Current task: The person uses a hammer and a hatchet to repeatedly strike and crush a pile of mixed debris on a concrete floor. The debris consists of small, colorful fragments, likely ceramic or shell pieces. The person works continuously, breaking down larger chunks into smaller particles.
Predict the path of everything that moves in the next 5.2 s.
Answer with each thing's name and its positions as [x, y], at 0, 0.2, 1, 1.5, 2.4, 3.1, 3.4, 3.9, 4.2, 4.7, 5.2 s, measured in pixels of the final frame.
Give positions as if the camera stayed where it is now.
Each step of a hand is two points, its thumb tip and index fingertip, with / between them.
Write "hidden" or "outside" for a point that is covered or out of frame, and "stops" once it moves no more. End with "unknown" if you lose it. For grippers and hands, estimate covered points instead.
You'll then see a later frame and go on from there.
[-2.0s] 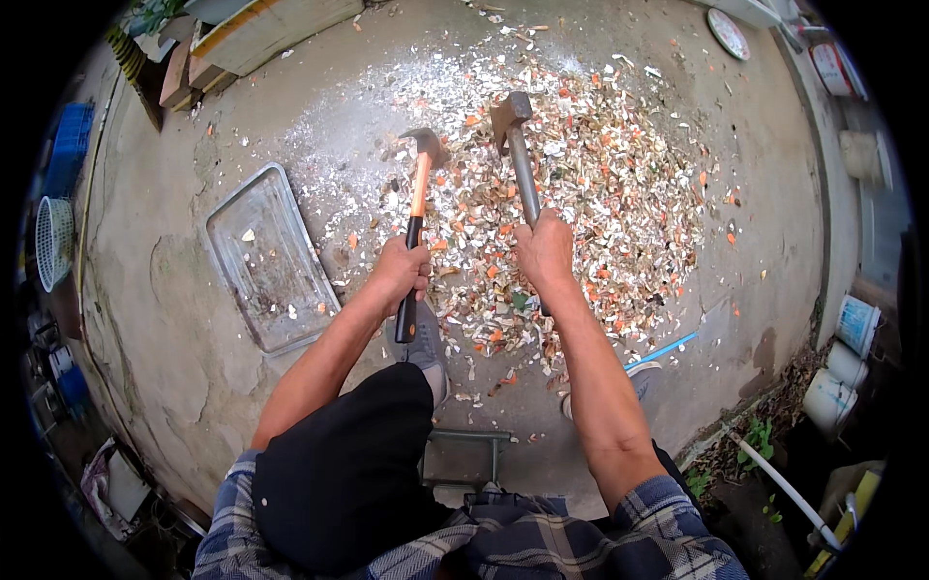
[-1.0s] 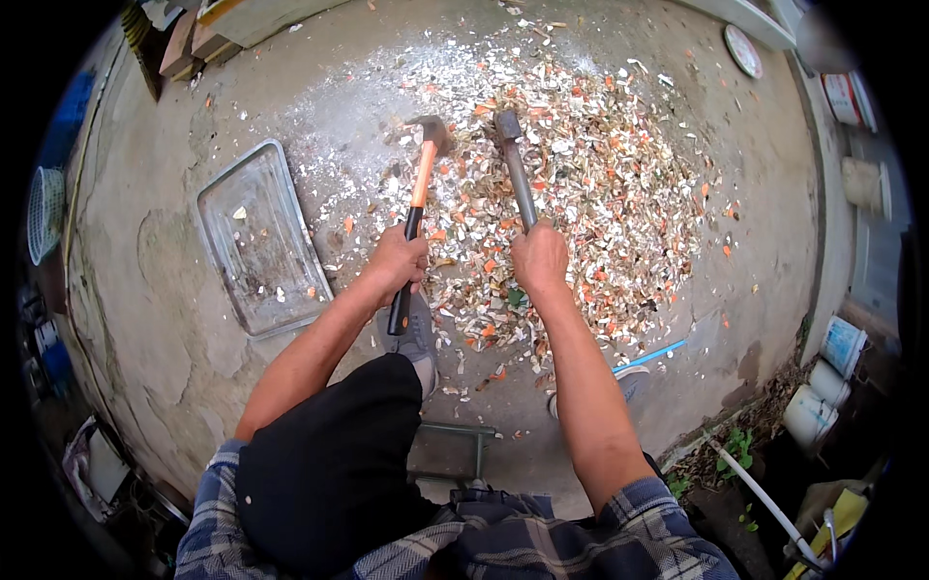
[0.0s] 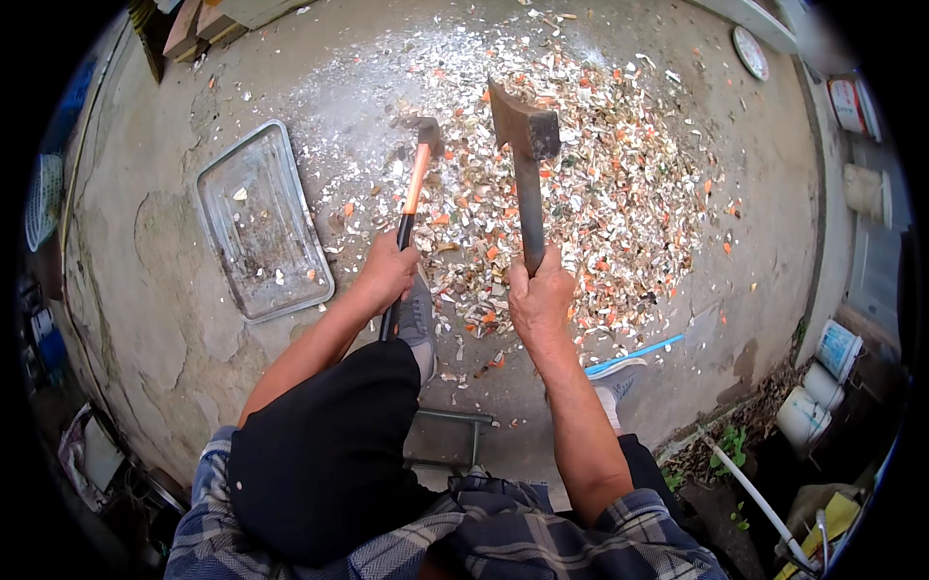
rusty hatchet with gray handle: [530, 207] [510, 236] [537, 224] [547, 217] [552, 248] [542, 248] [527, 268] [579, 275] [587, 267] [568, 261] [603, 258]
right hand: [520, 263]/[531, 259] [513, 277]/[525, 275] [532, 274]/[544, 275] [537, 272]/[549, 271] [546, 293]/[557, 294] [528, 301]/[536, 297] [523, 306]/[530, 304] [561, 304]/[569, 303] [565, 310]/[573, 310] [554, 309]/[561, 308] [582, 287]/[591, 294]

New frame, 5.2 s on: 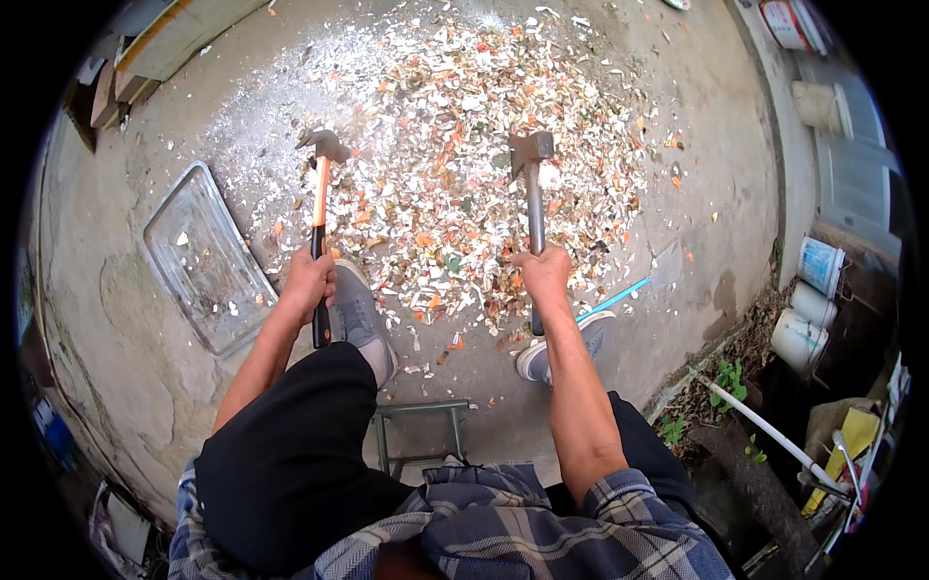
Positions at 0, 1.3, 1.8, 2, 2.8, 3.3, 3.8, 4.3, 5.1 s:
rusty hatchet with gray handle: [536, 217] [556, 208] [543, 203] [554, 194] [481, 178] [490, 162] [497, 91] [475, 131] [519, 115]
right hand: [520, 252]/[531, 257] [536, 250]/[542, 248] [525, 242]/[532, 245] [525, 233]/[530, 236] [485, 215]/[490, 213] [478, 206]/[484, 204] [477, 155]/[487, 154] [472, 174]/[483, 172] [495, 163]/[508, 165]

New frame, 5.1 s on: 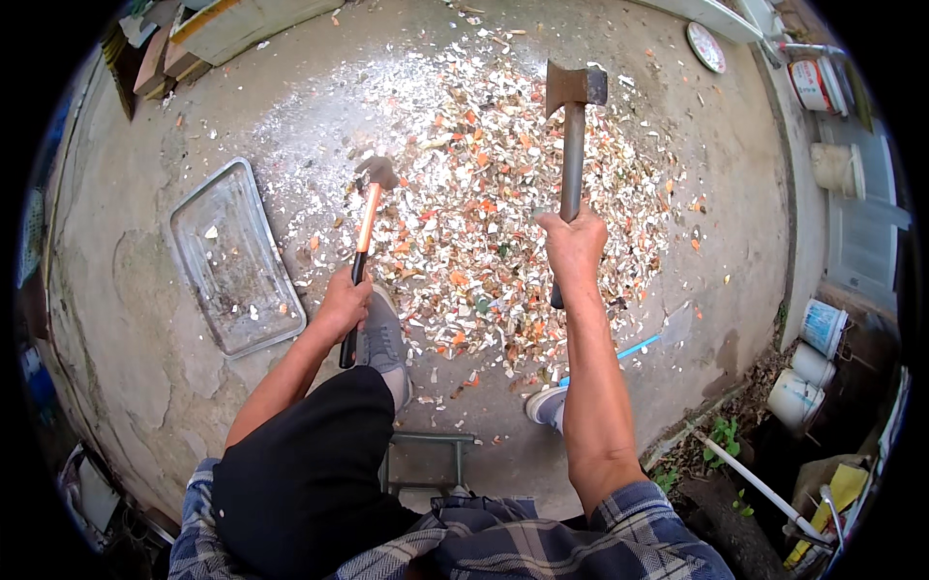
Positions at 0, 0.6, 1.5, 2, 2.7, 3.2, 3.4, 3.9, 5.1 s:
rusty hatchet with gray handle: [572, 174] [557, 156] [519, 137] [521, 149] [525, 136] [510, 166] [525, 151] [518, 161] [507, 173]
right hand: [544, 217]/[554, 220] [528, 196]/[538, 201] [490, 181]/[507, 183] [497, 191]/[511, 196] [499, 181]/[517, 186] [506, 213]/[519, 210] [503, 202]/[518, 202] [505, 211]/[520, 214] [494, 222]/[512, 223]

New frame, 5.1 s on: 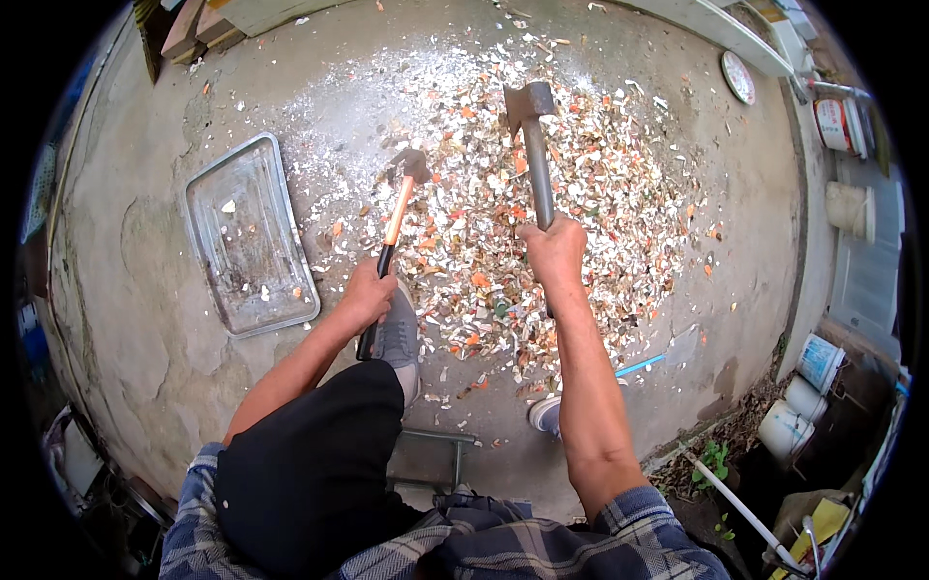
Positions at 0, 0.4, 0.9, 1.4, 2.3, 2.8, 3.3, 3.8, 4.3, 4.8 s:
claw hammer with orange and black handle: [389, 244] [391, 240] [390, 244] [386, 246] [370, 106] [380, 107] [390, 141] [416, 126] [381, 253] [348, 245]
rusty hatchet with gray handle: [540, 181] [520, 191] [543, 189] [557, 182] [543, 210] [456, 87] [501, 98] [531, 196] [536, 214] [526, 192]
left hand: [396, 281]/[392, 280] [401, 283]/[399, 280] [395, 282]/[392, 279] [395, 284]/[393, 280] [380, 133]/[373, 135] [392, 136]/[387, 136] [401, 165]/[396, 167] [419, 151]/[408, 158] [389, 294]/[386, 288] [358, 283]/[354, 281]
right hand: [522, 229]/[539, 232] [517, 232]/[529, 233] [524, 226]/[532, 229] [533, 230]/[546, 234] [525, 255]/[537, 260] [455, 118]/[468, 119] [491, 144]/[508, 146] [509, 245]/[521, 251] [516, 259]/[528, 261] [501, 246]/[513, 246]

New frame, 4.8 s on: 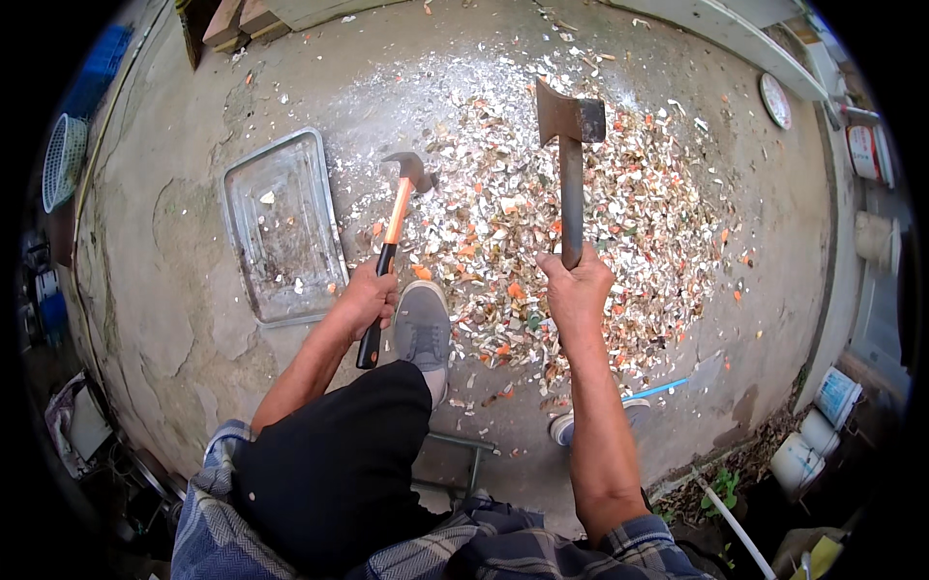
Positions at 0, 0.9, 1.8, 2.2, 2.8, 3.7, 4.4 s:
claw hammer with orange and black handle: [390, 244] [394, 242] [388, 247] [388, 245] [388, 249] [391, 243] [432, 229]
rusty hatchet with gray handle: [572, 206] [529, 169] [576, 218] [546, 259] [584, 259] [592, 226] [572, 230]
left hand: [398, 282]/[394, 280] [403, 283]/[397, 282] [397, 286]/[389, 286] [400, 284]/[391, 285] [396, 285]/[390, 284] [399, 283]/[394, 281] [433, 271]/[429, 268]
right hand: [544, 258]/[555, 259] [529, 214]/[541, 212] [552, 266]/[562, 268] [543, 311]/[554, 308] [564, 297]/[575, 299] [578, 260]/[588, 264] [555, 274]/[565, 276]

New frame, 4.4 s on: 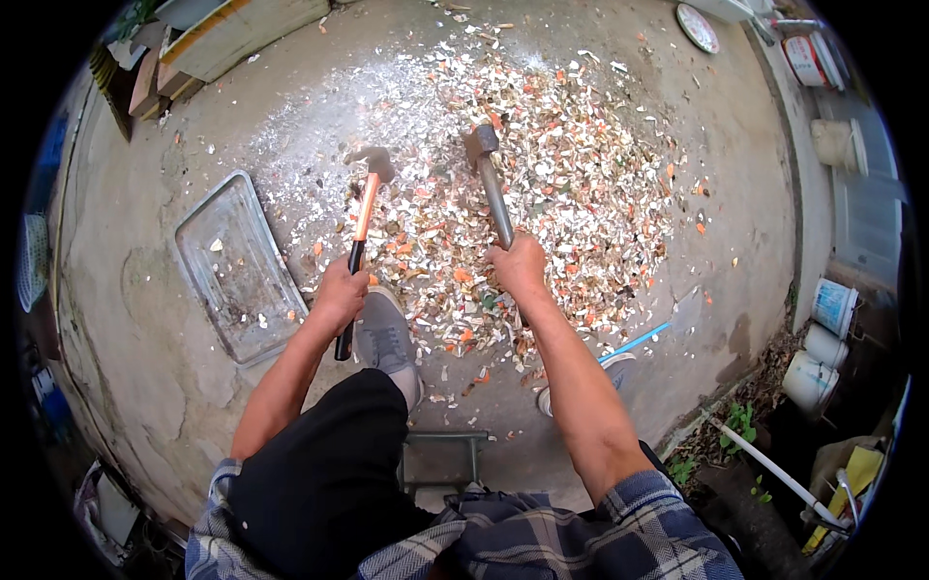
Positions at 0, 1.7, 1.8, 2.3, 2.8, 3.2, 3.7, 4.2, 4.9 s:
claw hammer with orange and black handle: [359, 239] [384, 234] [392, 231] [386, 234] stops
rusty hatchet with gray handle: [496, 204] [532, 128] [518, 156] [548, 141] [595, 151] [558, 186] [566, 202] [585, 179] [562, 214]
left hand: [368, 278]/[364, 277] [397, 266]/[395, 272] [404, 266]/[401, 271] [399, 266]/[395, 272] stops
right hand: [491, 252]/[502, 250] [511, 175]/[521, 177] [513, 192]/[524, 192] [528, 187]/[541, 193] [565, 198]/[575, 204] [546, 226]/[557, 232] [555, 238]/[564, 243] [557, 217]/[567, 220] [556, 254]/[565, 255]

